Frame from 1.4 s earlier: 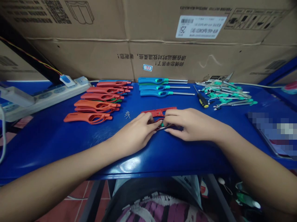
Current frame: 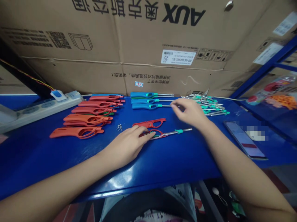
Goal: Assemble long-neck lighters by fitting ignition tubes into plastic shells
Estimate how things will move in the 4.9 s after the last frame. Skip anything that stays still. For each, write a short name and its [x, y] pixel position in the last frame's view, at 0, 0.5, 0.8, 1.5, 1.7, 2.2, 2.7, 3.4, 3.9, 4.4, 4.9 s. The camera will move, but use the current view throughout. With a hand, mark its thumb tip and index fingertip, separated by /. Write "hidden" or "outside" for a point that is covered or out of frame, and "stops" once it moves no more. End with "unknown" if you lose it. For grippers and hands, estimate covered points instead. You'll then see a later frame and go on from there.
red lighter shell base half: [151, 137] [153, 137] [153, 138] [150, 138] [147, 137] [145, 137] [144, 137] [145, 139] [145, 140] [146, 137] [146, 137]
small silver-white igniter part: hidden hidden hidden [189, 96] [163, 113] [148, 133] [147, 133] [144, 128] [146, 129] [146, 129] [149, 130]
left hand: [145, 140]/[156, 134] [145, 141]/[156, 134] [146, 141]/[157, 134] [148, 138]/[154, 126] [150, 137]/[151, 118] [151, 140]/[154, 130] [151, 138]/[154, 127] [145, 133]/[146, 132] [148, 134]/[148, 131] stops
right hand: [173, 107]/[171, 107] [200, 111]/[197, 106] [201, 111]/[197, 106] [189, 98]/[187, 97] [162, 116]/[162, 113] [153, 131]/[148, 132] [152, 131]/[147, 131] [157, 141]/[155, 139] [157, 140]/[155, 141] [152, 132]/[156, 130] [153, 130]/[155, 131]

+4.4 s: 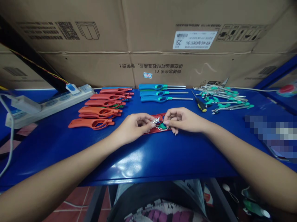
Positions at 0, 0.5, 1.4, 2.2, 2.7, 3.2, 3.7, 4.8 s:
left hand: [157, 126]/[156, 123] [158, 126]/[158, 124] [159, 127]/[159, 125] [158, 127]/[159, 125] [159, 127]/[160, 126] [159, 128]/[162, 125] [158, 126]/[161, 123] [160, 126]/[161, 123]
right hand: [162, 125]/[166, 123] [163, 123]/[165, 124] [164, 125]/[165, 124] [164, 123]/[165, 124] [163, 124]/[165, 125] [163, 124]/[165, 125] [164, 121]/[166, 122] [162, 119]/[165, 123]

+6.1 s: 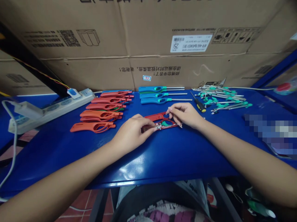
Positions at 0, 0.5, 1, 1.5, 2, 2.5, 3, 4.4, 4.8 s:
red lighter shell cover half: [155, 117] [155, 117] [155, 117] [155, 117] [158, 117] [161, 112] [159, 117] [158, 122] [158, 119]
left hand: [156, 129]/[156, 129] [153, 129]/[156, 128] [155, 129]/[157, 128] [155, 129]/[156, 128] [154, 129]/[157, 128] [153, 125]/[156, 123] [149, 121]/[155, 115] [154, 128]/[153, 124] [154, 125]/[154, 121]
right hand: [165, 108]/[168, 115] [166, 113]/[164, 116] [167, 129]/[157, 128] [167, 130]/[157, 129] [173, 114]/[167, 114] [174, 113]/[174, 113] [169, 117]/[164, 111] [169, 125]/[170, 123] [169, 120]/[171, 121]

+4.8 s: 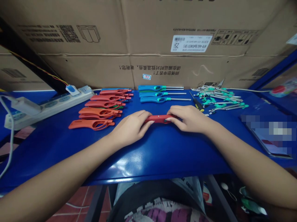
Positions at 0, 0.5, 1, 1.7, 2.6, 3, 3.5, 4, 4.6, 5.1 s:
red lighter shell base half: [157, 121] [157, 129] [158, 125] [156, 120] [157, 122] [156, 123] [157, 125] [157, 123] [160, 128] [163, 132]
red lighter shell cover half: [158, 118] [158, 127] [159, 123] [156, 118] [157, 120] [156, 120] [158, 122] [158, 120] [160, 125] [164, 129]
metal ignition tube with green fittings: hidden [201, 115] [187, 115] [173, 114] [174, 118] [173, 119] [176, 121] [179, 121] [183, 122] [191, 125]
black and yellow screwdriver: [197, 104] [197, 104] [197, 104] [197, 104] [197, 104] [197, 104] [197, 104] [197, 104] [197, 104] [202, 93]
left hand: [153, 123]/[153, 120] [158, 132]/[148, 132] [155, 129]/[155, 125] [153, 123]/[154, 121] [154, 127]/[153, 126] [155, 128]/[153, 126] [155, 127]/[156, 120] [156, 126]/[155, 125] [156, 130]/[158, 122] [155, 134]/[160, 126]
right hand: [168, 119]/[170, 120] [166, 128]/[165, 128] [168, 126]/[165, 122] [172, 117]/[170, 116] [173, 119]/[171, 121] [171, 121]/[170, 123] [174, 123]/[172, 123] [169, 120]/[167, 120] [175, 127]/[174, 126] [200, 94]/[200, 90]

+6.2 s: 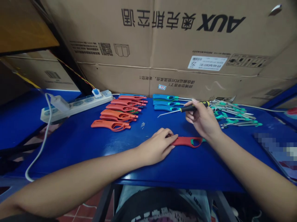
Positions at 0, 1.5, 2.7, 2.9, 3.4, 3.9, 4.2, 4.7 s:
metal ignition tube with green fittings: [204, 140] [233, 138] stops
black and yellow screwdriver: [188, 109] [177, 118] [188, 114] [189, 114] [190, 113] [190, 113] [190, 113] [192, 112]
small screw: [159, 117] [156, 125] [162, 121] [164, 122] [164, 119] [164, 119] [164, 119] [167, 120]
left hand: [175, 146]/[180, 137] [142, 135]/[145, 133] [163, 125]/[160, 125] [167, 123]/[163, 124] [169, 115]/[164, 121] [168, 114]/[163, 120] [168, 114]/[164, 120] [170, 118]/[168, 122]
right hand: [191, 99]/[187, 105] [178, 112]/[173, 116] [191, 102]/[188, 110] [192, 103]/[191, 110] [193, 102]/[191, 109] [192, 103]/[189, 109] [193, 103]/[191, 110] [196, 102]/[193, 109]

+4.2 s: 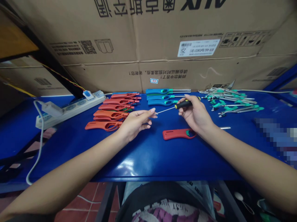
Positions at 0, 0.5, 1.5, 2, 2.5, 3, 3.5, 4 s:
black and yellow screwdriver: [181, 105] [183, 104] [184, 103] [187, 102] [193, 100] [192, 102] [183, 106] [180, 108]
small screw: [156, 114] [158, 115] [158, 113] [162, 120] [163, 123] [164, 125] [166, 133] hidden
left hand: [158, 109]/[156, 115] [160, 113]/[160, 117] [161, 113]/[160, 115] [166, 122]/[164, 120] [167, 127]/[166, 126] [169, 128]/[168, 128] [171, 137]/[170, 132] [170, 142]/[173, 130]
right hand: [184, 94]/[182, 101] [186, 92]/[185, 100] [192, 88]/[185, 96] [192, 89]/[188, 93] [198, 90]/[203, 79] [191, 96]/[196, 80] [172, 119]/[182, 88] [171, 121]/[179, 95]

